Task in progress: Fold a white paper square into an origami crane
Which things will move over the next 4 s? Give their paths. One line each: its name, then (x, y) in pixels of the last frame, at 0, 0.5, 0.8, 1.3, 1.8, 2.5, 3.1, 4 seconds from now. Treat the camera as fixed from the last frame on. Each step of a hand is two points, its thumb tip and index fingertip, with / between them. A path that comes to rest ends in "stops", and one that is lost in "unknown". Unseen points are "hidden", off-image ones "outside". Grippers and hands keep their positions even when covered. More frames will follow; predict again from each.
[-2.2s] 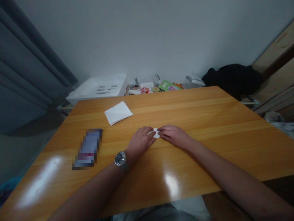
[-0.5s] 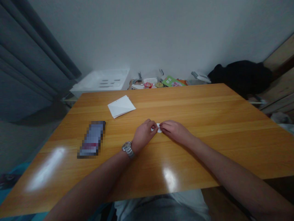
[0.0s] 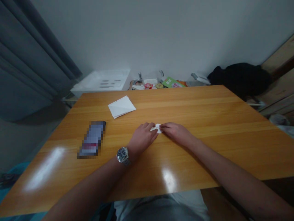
left hand: (158, 134)/(157, 133) (159, 137)/(159, 131) (157, 134)/(159, 127) stops
right hand: (164, 131)/(159, 130) (164, 133)/(159, 132) (163, 133)/(159, 128) (167, 131)/(160, 127) (167, 131)/(161, 127) (164, 131)/(160, 130) (164, 128)/(162, 128) (164, 125)/(165, 127)

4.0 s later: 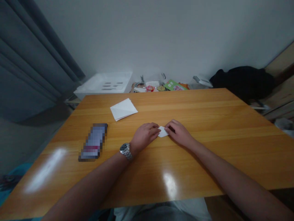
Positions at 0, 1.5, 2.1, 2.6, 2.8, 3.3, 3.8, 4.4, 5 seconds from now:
right hand: (166, 128)/(167, 131) (164, 135)/(163, 136) (164, 132)/(163, 133) (164, 131)/(163, 132) (163, 131)/(162, 132) (165, 135)/(161, 131) (172, 136)/(164, 131) (169, 140)/(163, 129) (167, 147)/(159, 136)

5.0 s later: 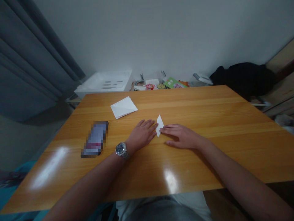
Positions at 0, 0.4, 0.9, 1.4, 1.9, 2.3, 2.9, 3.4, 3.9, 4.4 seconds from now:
right hand: (167, 144)/(159, 133) (166, 138)/(159, 131) (167, 132)/(162, 129) (165, 132)/(162, 131) (165, 131)/(163, 132) (164, 128)/(164, 129) (164, 128)/(163, 129) (164, 130)/(162, 131) (167, 132)/(162, 131) (168, 134)/(162, 130)

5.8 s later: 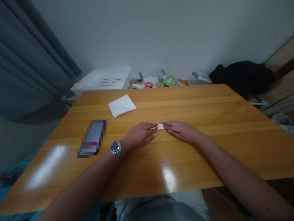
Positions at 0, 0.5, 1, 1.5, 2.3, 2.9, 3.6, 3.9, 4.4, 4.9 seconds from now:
left hand: (155, 136)/(159, 130) (158, 132)/(159, 128) (159, 131)/(159, 131) (159, 131)/(159, 130) (158, 130)/(159, 131) (159, 131)/(159, 132) (159, 130)/(159, 130) stops
right hand: (169, 131)/(162, 129) (165, 131)/(160, 130) (163, 130)/(161, 131) stops

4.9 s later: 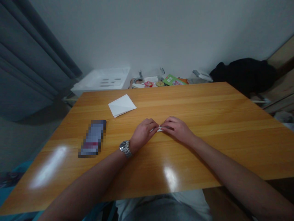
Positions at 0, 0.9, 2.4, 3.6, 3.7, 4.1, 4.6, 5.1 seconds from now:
right hand: (163, 129)/(161, 129) (163, 129)/(162, 129) (167, 125)/(168, 127) (164, 127)/(164, 128) (166, 125)/(165, 127) (166, 126)/(165, 124) (165, 126)/(165, 128) (165, 127)/(164, 128)

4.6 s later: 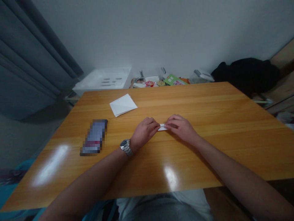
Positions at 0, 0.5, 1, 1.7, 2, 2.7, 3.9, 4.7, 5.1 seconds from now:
left hand: (160, 127)/(160, 129) (162, 131)/(161, 130) (159, 129)/(159, 129) (158, 128)/(158, 127) (158, 128)/(158, 127) (159, 128)/(159, 128) (159, 129)/(159, 129) (160, 134)/(162, 128) (161, 133)/(161, 131)
right hand: (165, 126)/(166, 127) (166, 126)/(165, 128) (165, 127)/(164, 128) (163, 127)/(163, 128) (162, 127)/(163, 128) (162, 127)/(163, 128) (163, 132)/(161, 131) (167, 131)/(161, 125) (167, 129)/(162, 127)

